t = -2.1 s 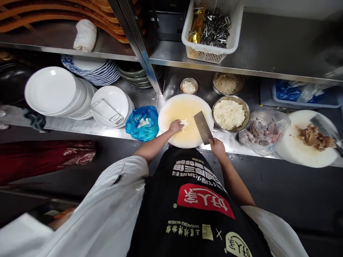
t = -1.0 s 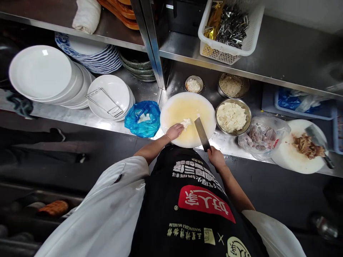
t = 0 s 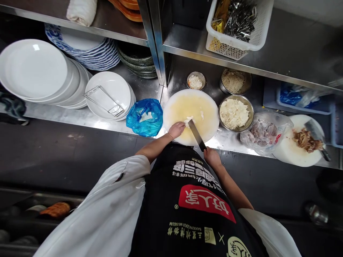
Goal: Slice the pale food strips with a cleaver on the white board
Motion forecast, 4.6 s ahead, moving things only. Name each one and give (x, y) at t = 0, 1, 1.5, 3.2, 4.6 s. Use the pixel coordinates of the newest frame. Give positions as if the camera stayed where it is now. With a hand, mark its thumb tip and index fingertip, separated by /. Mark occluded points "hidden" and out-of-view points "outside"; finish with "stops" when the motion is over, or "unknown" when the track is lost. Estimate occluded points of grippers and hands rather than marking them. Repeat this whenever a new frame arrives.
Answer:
steel cleaver with dark handle: (197, 135) (196, 128) (202, 132) (199, 130) (195, 122)
small pale food piece: (188, 121) (187, 123) (197, 119) hidden hidden
long pale food strip: hidden hidden hidden (145, 101) (173, 116)
left hand: (183, 128)/(186, 128) (180, 130)/(182, 128) (196, 122)/(195, 115) (142, 95)/(141, 98) (168, 119)/(168, 122)
right hand: (205, 151)/(206, 151) (207, 142)/(207, 143) (202, 143)/(205, 148) (206, 146)/(206, 145) (205, 136)/(206, 136)

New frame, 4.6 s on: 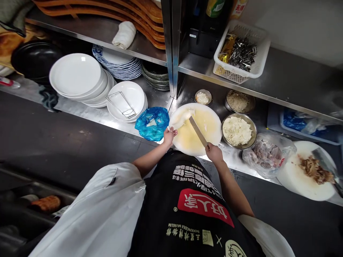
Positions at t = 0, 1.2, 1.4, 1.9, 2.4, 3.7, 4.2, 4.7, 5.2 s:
steel cleaver with dark handle: (198, 132) (207, 135) (211, 140) (213, 143) (203, 142) (213, 130) (200, 140) (207, 131) (215, 130)
long pale food strip: (178, 124) (186, 125) (203, 114) (200, 124) (197, 126) (197, 125) (194, 129) (191, 133) (188, 136)
left hand: (173, 126)/(173, 129) (186, 123)/(186, 126) (202, 110)/(203, 113) (191, 134)/(191, 137) (185, 137)/(185, 138) (187, 138)/(190, 137) (188, 140)/(187, 140) (182, 146)/(182, 148) (183, 144)/(184, 146)
right hand: (207, 147)/(207, 147) (214, 149)/(215, 151) (215, 155)/(214, 157) (217, 158)/(217, 161) (210, 155)/(211, 159) (217, 142)/(218, 147) (209, 150)/(210, 155) (214, 140)/(216, 143) (220, 142)/(222, 146)

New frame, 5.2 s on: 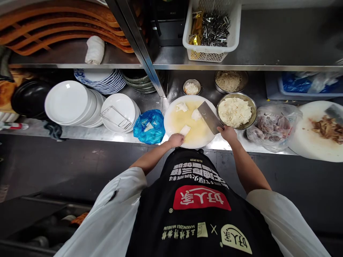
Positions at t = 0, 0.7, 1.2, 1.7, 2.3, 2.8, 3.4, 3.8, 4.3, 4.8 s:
steel cleaver with dark handle: (211, 118) (211, 129) (206, 124) (208, 125) (209, 122) (211, 121) (209, 134) (204, 136) (206, 138) (205, 144)
long pale food strip: (185, 131) (194, 121) (193, 123) (194, 124) (194, 126) (195, 124) (193, 128) stops
left hand: (182, 140)/(183, 141) (190, 124)/(191, 124) (189, 128)/(190, 128) (193, 130)/(194, 130) (193, 133)/(194, 133) (192, 130)/(194, 130) (190, 135)/(193, 134) (191, 134)/(193, 134) (190, 136)/(192, 135) (188, 137)/(192, 135)
right hand: (218, 128)/(221, 131) (217, 141)/(219, 146) (215, 133)/(217, 136) (217, 135)/(219, 140) (219, 132)/(221, 135) (222, 129)/(225, 132) (217, 151)/(218, 151) (215, 152)/(215, 152) (214, 154)/(215, 155) (214, 158)/(215, 160)

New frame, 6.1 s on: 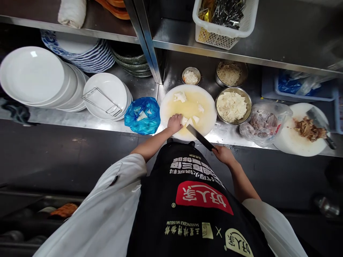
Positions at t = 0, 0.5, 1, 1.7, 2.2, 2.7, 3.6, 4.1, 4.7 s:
steel cleaver with dark handle: (200, 137) (202, 124) (203, 124) (199, 114) (199, 121) (195, 129) (192, 128) (198, 110) (213, 135)
long pale food strip: (184, 121) (182, 122) (195, 99) (187, 115) (186, 116) (186, 116) (187, 115) (187, 114) (200, 114)
left hand: (181, 124)/(181, 116) (176, 132)/(179, 130) (193, 100)/(195, 99) (179, 130)/(183, 127) (179, 130)/(182, 127) (179, 130)/(182, 128) (179, 130)/(182, 128) (178, 130)/(182, 128) (203, 116)/(203, 112)
right hand: (213, 150)/(214, 152) (209, 139)/(208, 142) (208, 139)/(207, 141) (205, 133)/(204, 133) (204, 137)/(204, 139) (202, 144)/(202, 146) (201, 142)/(201, 144) (205, 129)/(205, 131) (214, 150)/(215, 157)

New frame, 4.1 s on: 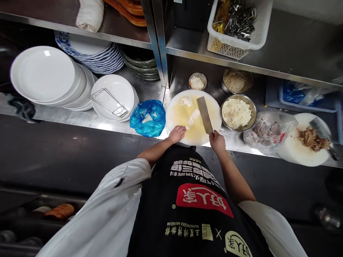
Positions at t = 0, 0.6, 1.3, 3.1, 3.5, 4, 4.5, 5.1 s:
steel cleaver with dark handle: (205, 115) (218, 141) (202, 129) (208, 125) (197, 127) (203, 124) (206, 124) (192, 126)
long pale food strip: (193, 119) (206, 119) (192, 123) hidden hidden hidden hidden hidden
folded pale food piece: (186, 102) (186, 102) (186, 102) hidden (184, 122) (187, 120) (187, 120) (182, 124)
left hand: (184, 133)/(187, 132) (208, 121)/(208, 116) (193, 125)/(193, 118) unknown
right hand: (211, 134)/(210, 136) (219, 156)/(221, 162) (207, 142)/(209, 146) (217, 139)/(218, 143) (205, 139)/(208, 143) (211, 136)/(211, 140) (212, 135)/(212, 141) (203, 134)/(204, 137)

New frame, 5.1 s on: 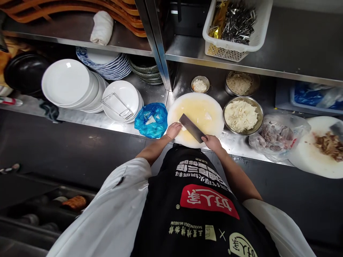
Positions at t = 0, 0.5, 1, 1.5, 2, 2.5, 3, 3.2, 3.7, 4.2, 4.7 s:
steel cleaver with dark handle: (192, 128) (200, 123) (197, 127) (202, 128) (201, 132) (199, 138) (199, 135) (201, 139) (199, 136) (193, 139) (196, 138)
folded pale food piece: (183, 126) (183, 124) (183, 124) (184, 124) (189, 127) (188, 128) (190, 125) (190, 125) (188, 125) (185, 125) (186, 126)
left hand: (180, 129)/(184, 129) (181, 129)/(185, 128) (181, 128)/(184, 127) (182, 128)/(183, 125) (185, 132)/(187, 128) (186, 130)/(188, 130) (188, 129)/(189, 129) (187, 129)/(188, 129) (184, 130)/(187, 130) stops
right hand: (203, 137)/(205, 141) (210, 133)/(212, 136) (207, 137)/(209, 138) (209, 142)/(209, 145) (207, 147)/(207, 151) (204, 156)/(205, 156) (205, 153)/(206, 153) (206, 154)/(207, 156) (204, 155)/(205, 157) (201, 156)/(202, 158) (202, 152)/(204, 154)

